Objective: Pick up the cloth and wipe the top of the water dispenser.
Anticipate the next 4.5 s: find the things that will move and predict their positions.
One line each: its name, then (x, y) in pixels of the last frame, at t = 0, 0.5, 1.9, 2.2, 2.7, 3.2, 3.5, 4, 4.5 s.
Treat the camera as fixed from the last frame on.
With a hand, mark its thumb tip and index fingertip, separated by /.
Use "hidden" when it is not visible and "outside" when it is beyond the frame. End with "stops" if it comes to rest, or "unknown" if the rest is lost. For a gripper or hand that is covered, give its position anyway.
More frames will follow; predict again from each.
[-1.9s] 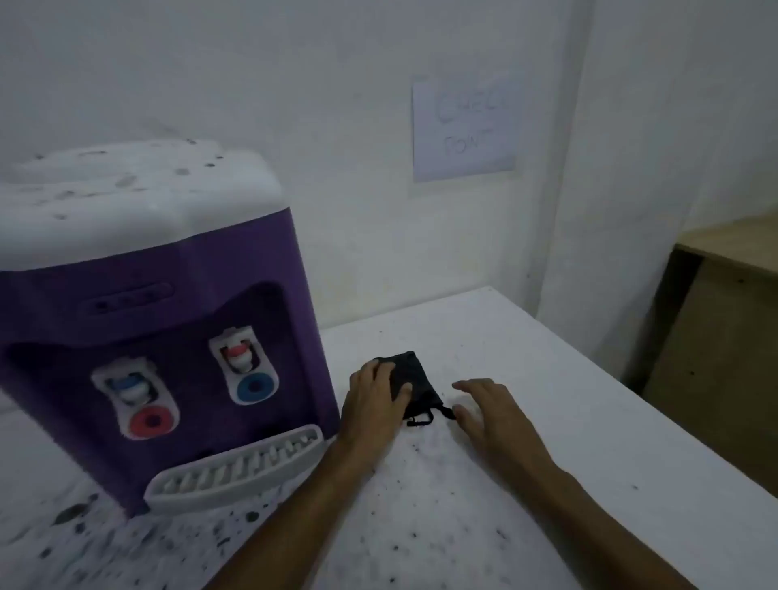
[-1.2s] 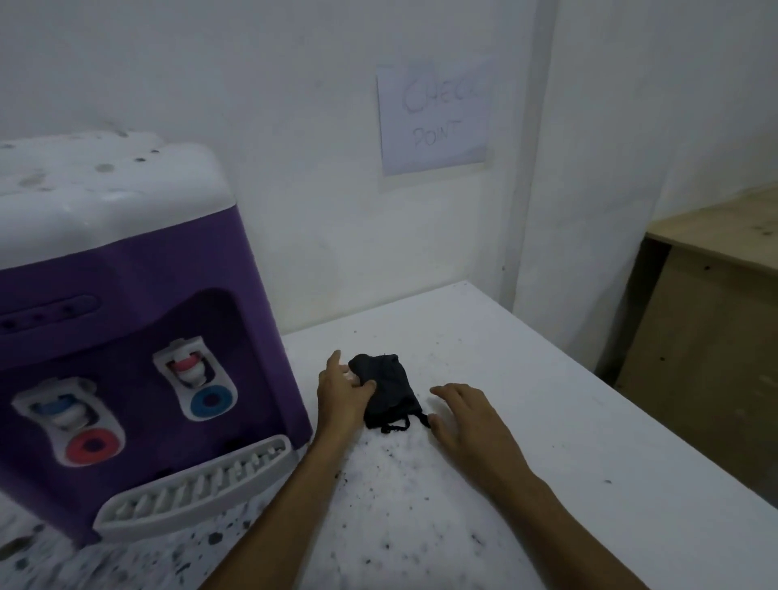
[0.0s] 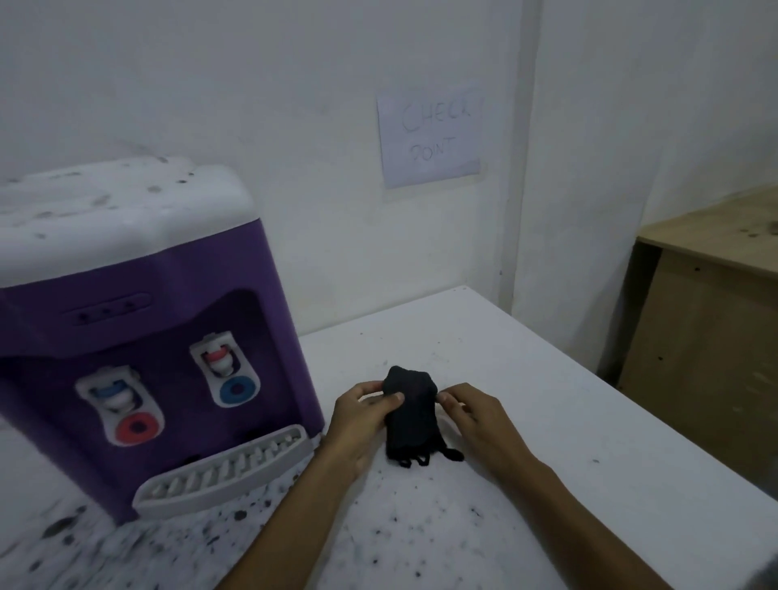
black cloth: (411, 415) (295, 428) outside outside outside outside outside outside outside
left hand: (402, 396)/(394, 384) (282, 399)/(282, 389) outside outside outside outside/(28, 177) outside/(28, 168) outside (17, 296)/(35, 230)
right hand: (443, 394)/(438, 408) (331, 401)/(337, 413) (85, 258)/(114, 222) (108, 275)/(139, 193) (94, 283)/(128, 203) (75, 266)/(115, 187) (64, 270)/(85, 191) (56, 275)/(79, 190) (97, 285)/(135, 211)

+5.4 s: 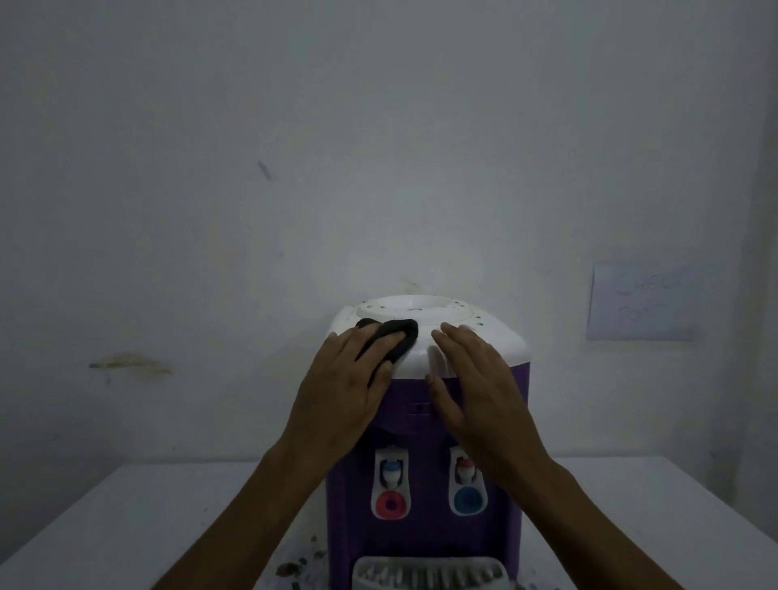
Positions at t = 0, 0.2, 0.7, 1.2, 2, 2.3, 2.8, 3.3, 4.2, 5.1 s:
black cloth: (389, 338) (363, 329) (372, 328) (331, 317) (330, 326) (334, 317) (332, 318) (343, 307) (325, 328) (335, 323)
left hand: (386, 360)/(395, 329) (361, 342)/(368, 318) (366, 341)/(387, 316) (329, 316)/(346, 302) (341, 308)/(356, 300) (345, 305)/(353, 299) (357, 297)/(360, 298) (369, 293)/(370, 295) (323, 324)/(345, 306) (357, 303)/(354, 324)
right hand: (429, 376)/(435, 332) (420, 367)/(423, 333) (404, 344)/(407, 317) (385, 360)/(402, 318) stops

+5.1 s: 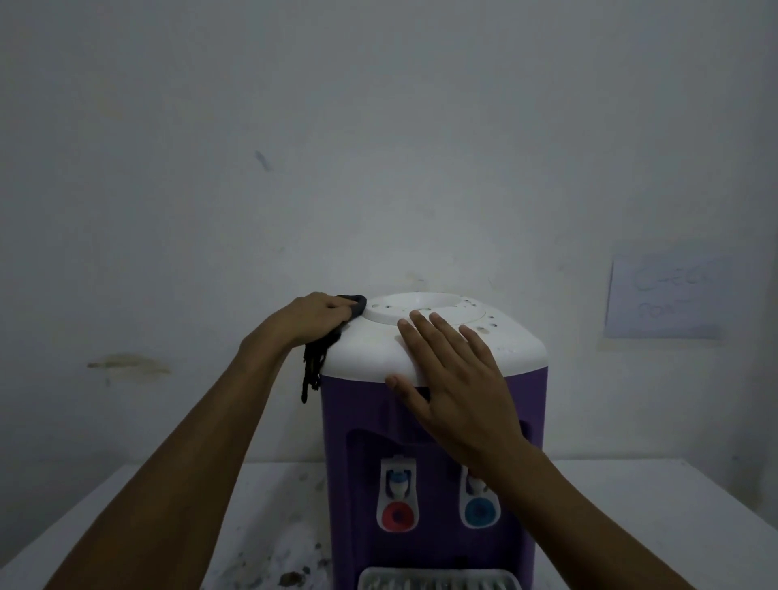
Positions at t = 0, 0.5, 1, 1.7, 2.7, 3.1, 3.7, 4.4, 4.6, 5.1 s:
black cloth: (337, 325) (376, 338) (488, 340) (492, 360) (507, 338) (430, 354) (428, 340) (544, 352) (556, 353) (536, 365)
left hand: (360, 303)/(357, 325) (379, 350)/(392, 323) (498, 352)/(508, 323) (475, 403)/(504, 387) (516, 307)/(494, 315) (451, 322)/(463, 311) (426, 353)/(440, 324) (538, 424)/(549, 390) (554, 394)/(580, 362) (544, 371)/(553, 327)
right hand: (392, 371)/(406, 321) (461, 351)/(463, 308) (539, 358)/(527, 326) (592, 351)/(570, 335) (612, 348)/(578, 325) (569, 345)/(529, 323) (505, 376)/(488, 348) (594, 388)/(590, 354) (600, 378)/(597, 353) (549, 353)/(532, 353)

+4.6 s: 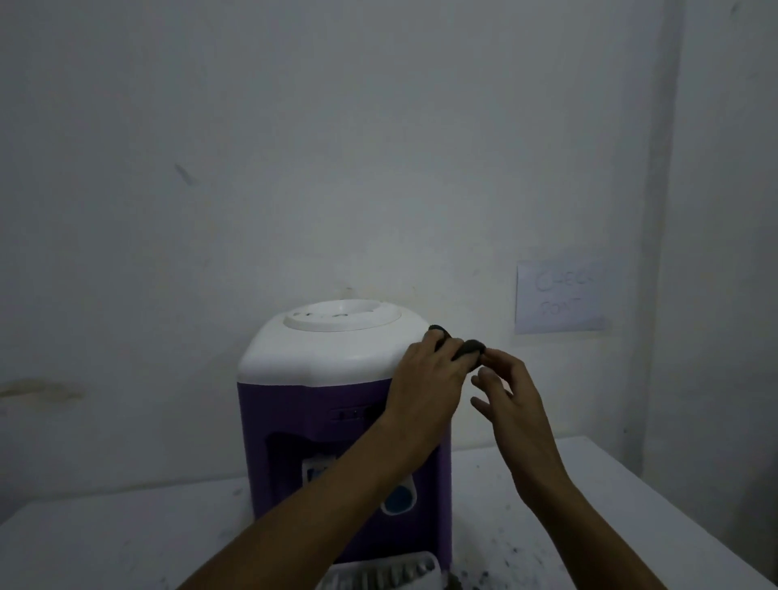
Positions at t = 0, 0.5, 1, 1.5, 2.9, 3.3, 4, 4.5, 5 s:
black cloth: (455, 348) (431, 358) (529, 472) (473, 396) (414, 319) (399, 306) (416, 318) (403, 307) (391, 303)
left hand: (454, 384)/(474, 354) (436, 363)/(444, 324) (369, 396)/(385, 365) (377, 393)/(391, 366) (307, 303)/(320, 299) (307, 302)/(321, 298) (307, 306)/(313, 292) (302, 310)/(312, 295) (301, 310)/(312, 291)
right hand: (483, 366)/(482, 345) (440, 348)/(429, 349) (533, 417)/(504, 427) (484, 342)/(459, 353) (406, 304)/(395, 308) (387, 294)/(395, 310) (407, 305)/(393, 302) (389, 294)/(396, 305) (378, 291)/(372, 298)

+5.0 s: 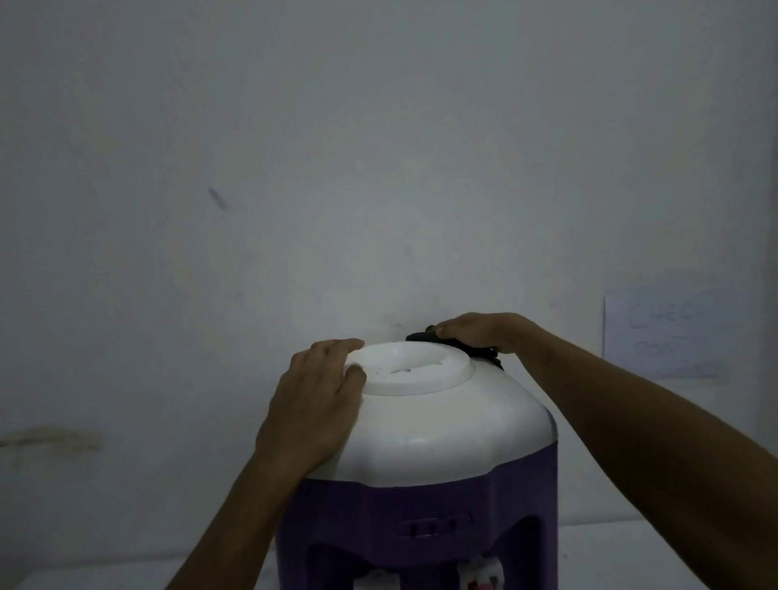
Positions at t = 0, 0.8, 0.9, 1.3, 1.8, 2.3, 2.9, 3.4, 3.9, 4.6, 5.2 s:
black cloth: (452, 344) (441, 345) (454, 349) (401, 366) (389, 372) (372, 367) (423, 345) (447, 350) (430, 374) (438, 370) (411, 398)
left hand: (353, 365)/(363, 336) (345, 362)/(360, 343) (342, 354)/(356, 340) (336, 341)/(348, 322) (287, 335)/(306, 319) (327, 337)/(331, 321) (333, 343)/(339, 344) (334, 344)/(341, 343) (336, 344)/(342, 346) (335, 341)/(342, 342) (272, 336)/(308, 320)
right hand: (438, 330)/(428, 338) (446, 341)/(424, 346) (460, 346)/(436, 348) (411, 367)/(382, 359) (399, 380)/(370, 365) (330, 348)/(327, 359) (425, 330)/(432, 344) (468, 333)/(465, 350) (412, 364)/(408, 360) (444, 384)/(411, 355) (424, 411)/(384, 376)

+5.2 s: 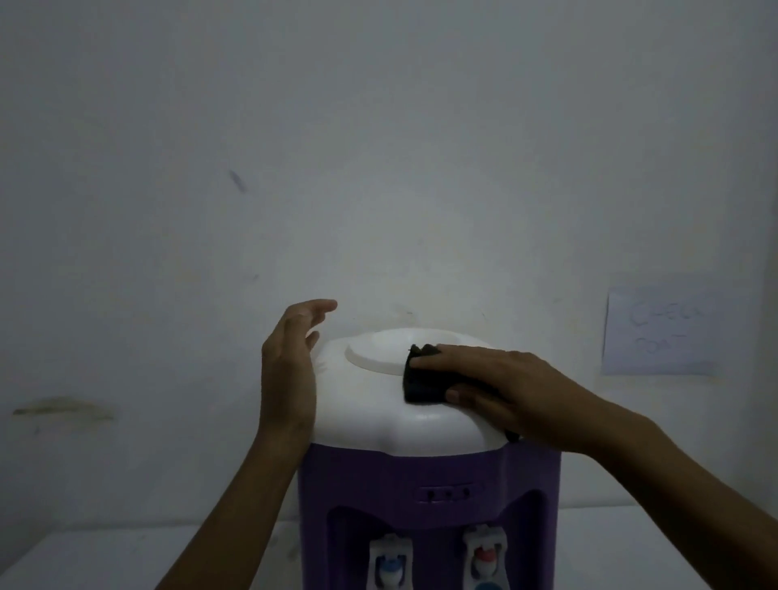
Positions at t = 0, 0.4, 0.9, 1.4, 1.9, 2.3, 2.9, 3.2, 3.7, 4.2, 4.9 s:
black cloth: (433, 378) (323, 375) (305, 426) (451, 375) (470, 410) (551, 397) (507, 349) (498, 366) (379, 390) (397, 396) (427, 393)
left hand: (303, 316)/(335, 303) (245, 327)/(276, 312) (248, 344)/(274, 334) (328, 368)/(350, 354) (379, 391)/(398, 377) (381, 384)/(397, 372) (382, 382)/(398, 371) (385, 376)/(397, 370) (375, 376)/(387, 366) (446, 388)/(396, 369) (450, 443)/(459, 379)
right hand: (444, 390)/(408, 357) (318, 374)/(293, 335) (322, 443)/(289, 419) (451, 380)/(433, 348) (474, 442)/(478, 390) (548, 410)/(565, 369) (494, 337)/(487, 326) (493, 359)/(478, 338) (368, 372)/(364, 352) (464, 310)/(453, 287) (548, 341)/(534, 325)

